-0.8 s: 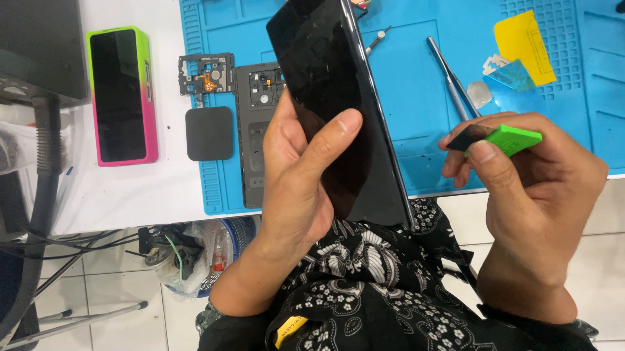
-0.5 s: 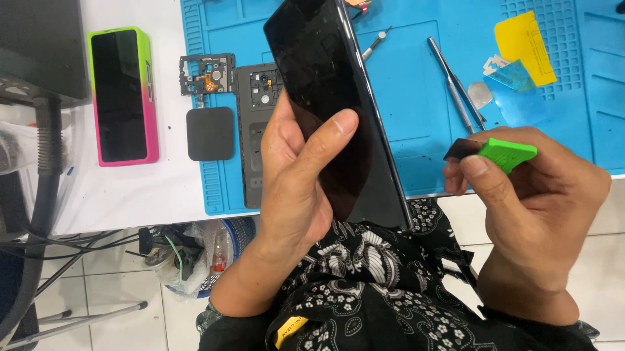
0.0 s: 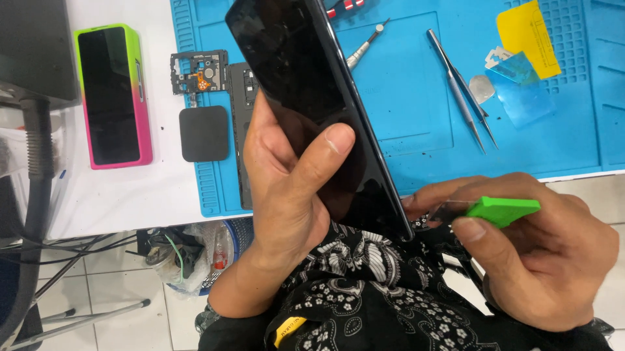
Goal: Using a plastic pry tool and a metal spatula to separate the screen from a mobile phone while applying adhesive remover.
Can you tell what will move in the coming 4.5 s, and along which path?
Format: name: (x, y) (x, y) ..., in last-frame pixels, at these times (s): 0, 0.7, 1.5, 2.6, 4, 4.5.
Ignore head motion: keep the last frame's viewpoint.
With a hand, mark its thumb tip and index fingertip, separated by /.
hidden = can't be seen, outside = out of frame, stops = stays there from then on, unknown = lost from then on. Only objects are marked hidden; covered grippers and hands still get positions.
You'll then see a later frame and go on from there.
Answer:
black smartphone: (318, 112) (296, 92) (307, 81) (318, 73) stops
green-handled pry tool with metal blade: (486, 211) (455, 182) (434, 144) (432, 140) stops
left hand: (346, 131)/(313, 69) (366, 134)/(260, 60) (352, 104)/(263, 54) (349, 90)/(287, 42) (343, 86)/(285, 37) (337, 85)/(281, 33)
right hand: (460, 215)/(449, 200) (421, 182)/(433, 174) (417, 143)/(419, 149) (413, 146)/(421, 146) (406, 142)/(413, 150) (406, 146)/(409, 148)

